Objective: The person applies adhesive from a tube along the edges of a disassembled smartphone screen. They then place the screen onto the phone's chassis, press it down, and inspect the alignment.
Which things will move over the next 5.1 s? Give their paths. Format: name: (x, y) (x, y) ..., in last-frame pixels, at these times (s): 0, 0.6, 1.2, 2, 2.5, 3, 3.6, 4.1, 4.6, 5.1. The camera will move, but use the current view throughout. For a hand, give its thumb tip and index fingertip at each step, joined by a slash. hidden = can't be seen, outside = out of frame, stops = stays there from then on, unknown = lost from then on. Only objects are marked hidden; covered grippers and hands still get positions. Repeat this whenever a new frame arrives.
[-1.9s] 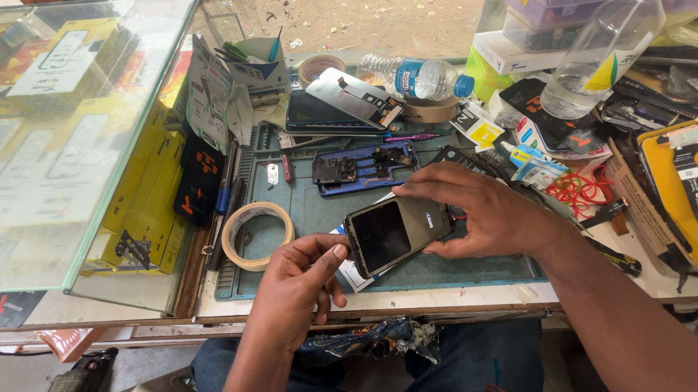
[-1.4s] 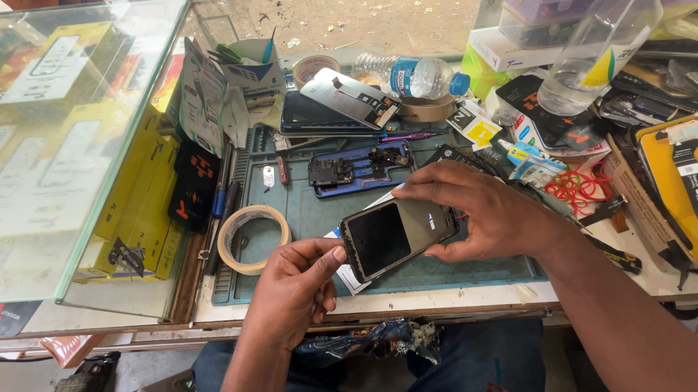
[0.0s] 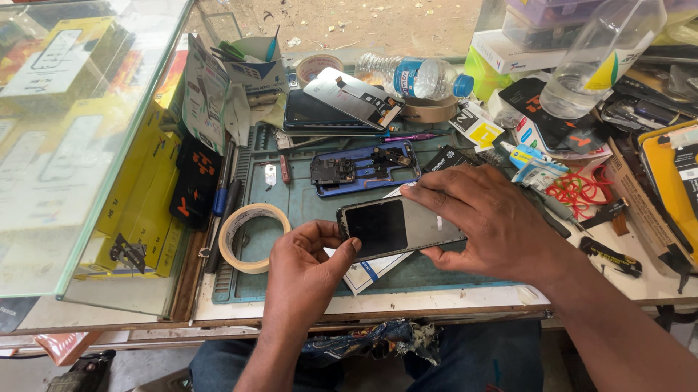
smartphone chassis with grey and black plate: (404, 224) (407, 222) (408, 215) (428, 253) (420, 262) (419, 262) (419, 261) (419, 249) (412, 243) (411, 245)
left hand: (358, 242)/(351, 238) (359, 242)/(346, 234) (358, 236)/(351, 219) (358, 263)/(360, 250) (354, 271)/(354, 251) (344, 276)/(354, 259) (347, 269)/(362, 255) (318, 237)/(323, 219) (345, 243)/(341, 227) (354, 236)/(339, 216)
right hand: (429, 256)/(406, 190) (431, 255)/(410, 189) (425, 242)/(417, 184) (474, 288)/(413, 195) (455, 302)/(408, 220) (450, 299)/(406, 212) (449, 295)/(407, 219) (448, 290)/(423, 204) (430, 284)/(414, 205) (428, 285)/(415, 216)

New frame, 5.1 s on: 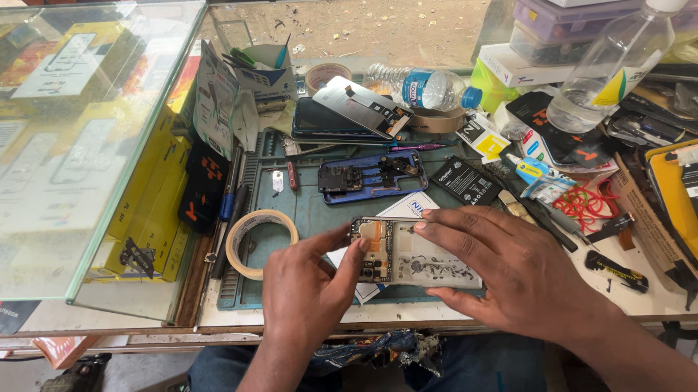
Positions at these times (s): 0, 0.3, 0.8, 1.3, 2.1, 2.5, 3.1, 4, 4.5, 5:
smartphone chassis with grey and black plate: (420, 253) (421, 253) (423, 251) (428, 250) (420, 258) (447, 238) (443, 247) (358, 248) stops
replacement phone screen with silver back: (363, 107) (363, 107) (363, 107) (363, 107) (363, 107) (363, 107) (363, 107) (363, 107) (351, 105) (348, 102)
left hand: (363, 243)/(347, 222) (368, 235)/(354, 218) (371, 235)/(355, 209) (375, 245)/(330, 178) (380, 238)/(345, 176) (231, 232)/(311, 170) (337, 288)/(375, 183) (342, 278)/(335, 194) (347, 278)/(342, 196) (345, 279)/(345, 197)
right hand: (437, 294)/(425, 225) (436, 292)/(425, 229) (435, 290)/(429, 226) (441, 292)/(439, 222) (434, 300)/(433, 235) (484, 258)/(445, 218) (495, 218)/(423, 237) (425, 126)/(418, 120) (408, 129)/(397, 108) (400, 127)/(394, 113)

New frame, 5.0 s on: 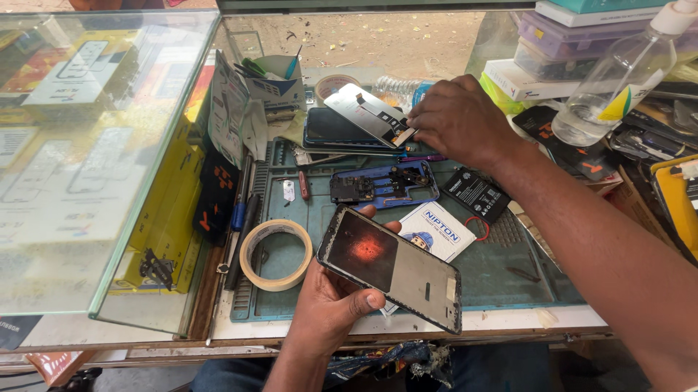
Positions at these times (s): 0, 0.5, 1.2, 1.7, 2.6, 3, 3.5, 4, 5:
smartphone chassis with grey and black plate: (390, 269) (388, 265) (388, 266) (387, 264) (400, 258) (405, 259) (403, 259) (407, 259) (414, 260)
replacement phone screen with silver back: (371, 115) (370, 115) (374, 114) (466, 94) (537, 204) (514, 217) (491, 263) (490, 264) (451, 252)
left hand: (381, 298)/(368, 211) (378, 291)/(362, 208) (381, 292)/(361, 209) (380, 290)/(360, 209) (398, 289)/(367, 205) (409, 296)/(375, 206) (409, 294)/(374, 204) (413, 296)/(378, 206) (419, 279)/(398, 234)
right hand: (417, 141)/(412, 128) (375, 138)/(392, 100) (382, 108)/(385, 95) (492, 91)/(468, 94) (518, 218)/(522, 133) (528, 272)/(517, 162) (494, 313)/(488, 195) (486, 315)/(481, 193) (453, 287)/(433, 214)

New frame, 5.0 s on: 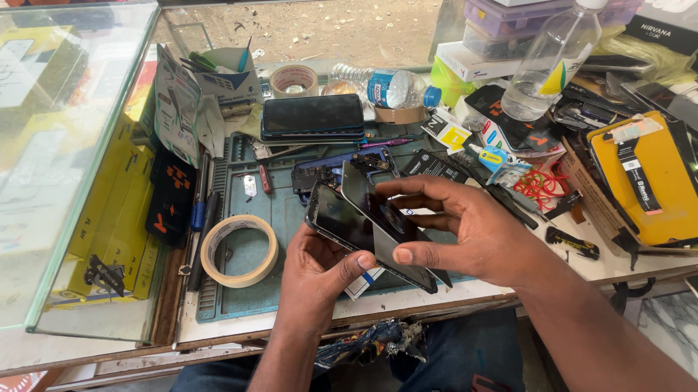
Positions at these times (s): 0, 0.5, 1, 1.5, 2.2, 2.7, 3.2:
replacement phone screen with silver back: (390, 223) (384, 227) (379, 231) (374, 234) (369, 236) (368, 240) (358, 234)
left hand: (372, 256)/(354, 216) (371, 258)/(354, 217) (371, 257)/(353, 211) (371, 258)/(349, 202) (370, 262)/(347, 195) (371, 264)/(349, 193) (350, 248)/(334, 195)
right hand: (402, 259)/(383, 193) (392, 264)/(373, 202) (387, 273)/(364, 206) (379, 275)/(358, 211) (374, 276)/(354, 214) (375, 282)/(352, 217) (455, 257)/(381, 207)

